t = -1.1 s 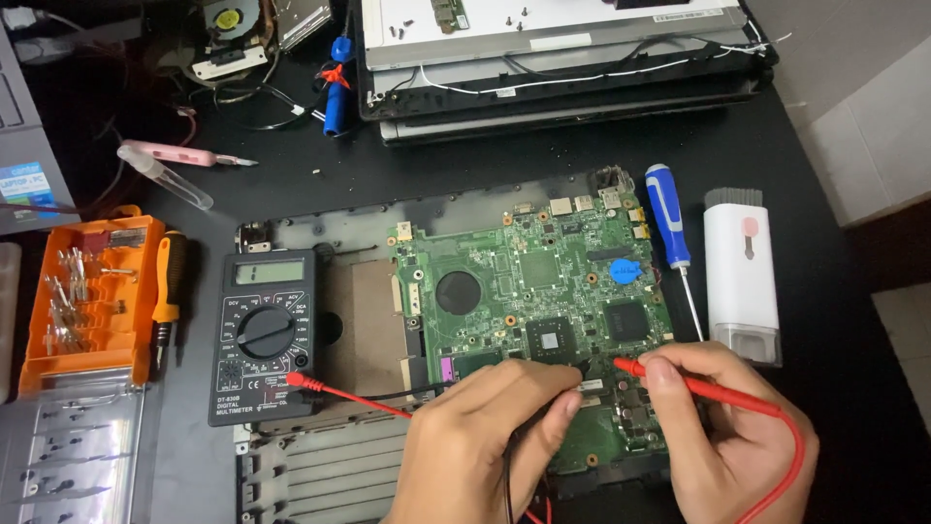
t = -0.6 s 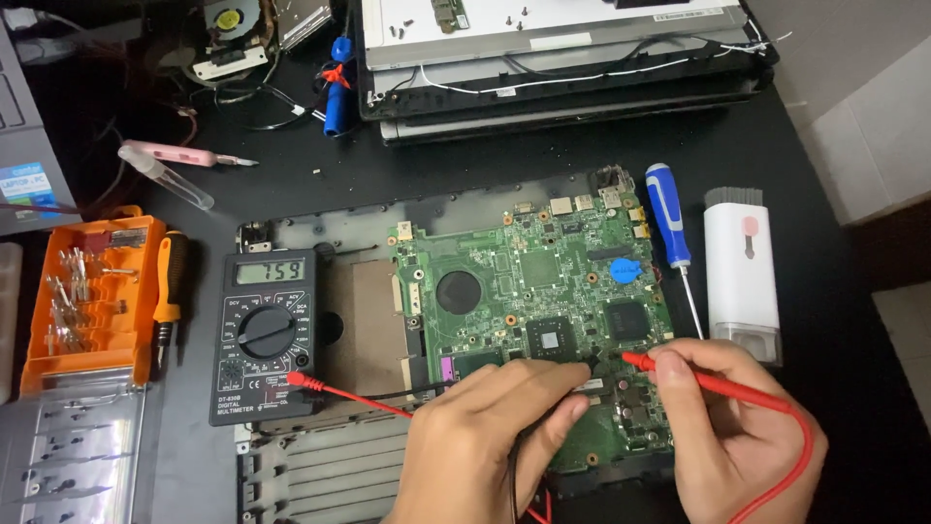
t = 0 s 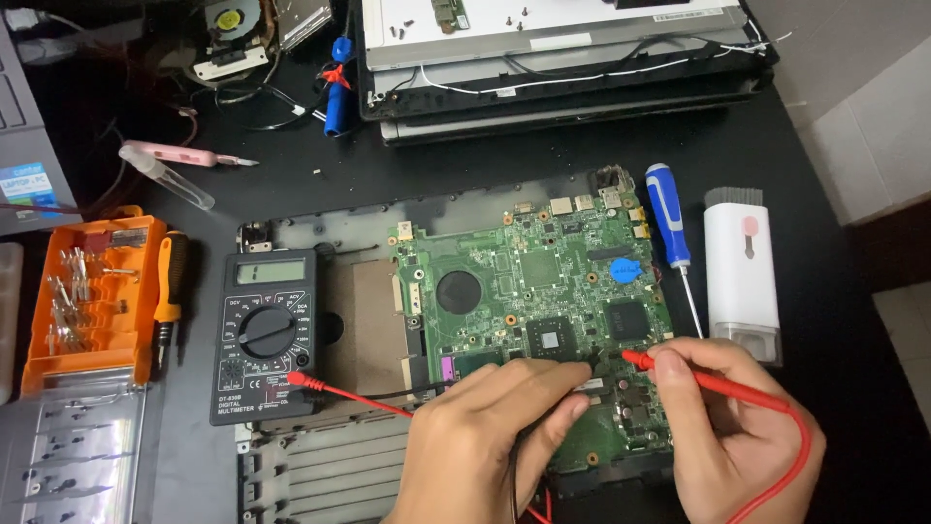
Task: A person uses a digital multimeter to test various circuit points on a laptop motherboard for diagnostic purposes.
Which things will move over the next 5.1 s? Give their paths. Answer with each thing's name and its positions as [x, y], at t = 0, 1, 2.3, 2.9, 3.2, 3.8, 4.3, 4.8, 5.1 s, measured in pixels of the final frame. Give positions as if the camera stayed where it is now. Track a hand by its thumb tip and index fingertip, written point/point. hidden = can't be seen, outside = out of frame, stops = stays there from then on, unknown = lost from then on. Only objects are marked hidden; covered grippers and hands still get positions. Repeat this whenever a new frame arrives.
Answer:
right hand: [667, 358]/[657, 355] [667, 359]/[657, 357] [667, 359]/[653, 356] [667, 360]/[654, 354] [669, 360]/[654, 354] [667, 359]/[655, 356] [670, 361]/[654, 358] [665, 360]/[654, 358] [688, 356]/[672, 357]

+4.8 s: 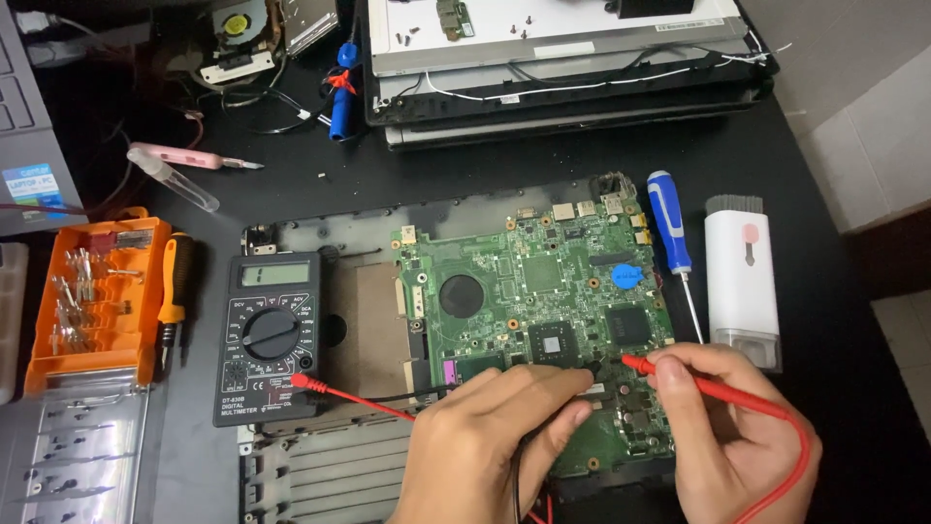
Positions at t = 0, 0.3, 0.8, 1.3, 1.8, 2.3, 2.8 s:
red multimeter probe: [706, 386] [721, 388] [722, 395] [682, 396] stops
black multimeter probe: [559, 405] [560, 408] [559, 409] [539, 406] stops
left hand: [584, 408]/[593, 380] [585, 411]/[596, 386] [585, 412]/[589, 385] [563, 396]/[576, 386] stops
right hand: [665, 366]/[654, 363] [688, 362]/[672, 363] [687, 365]/[667, 368] [642, 374]/[635, 371] stops

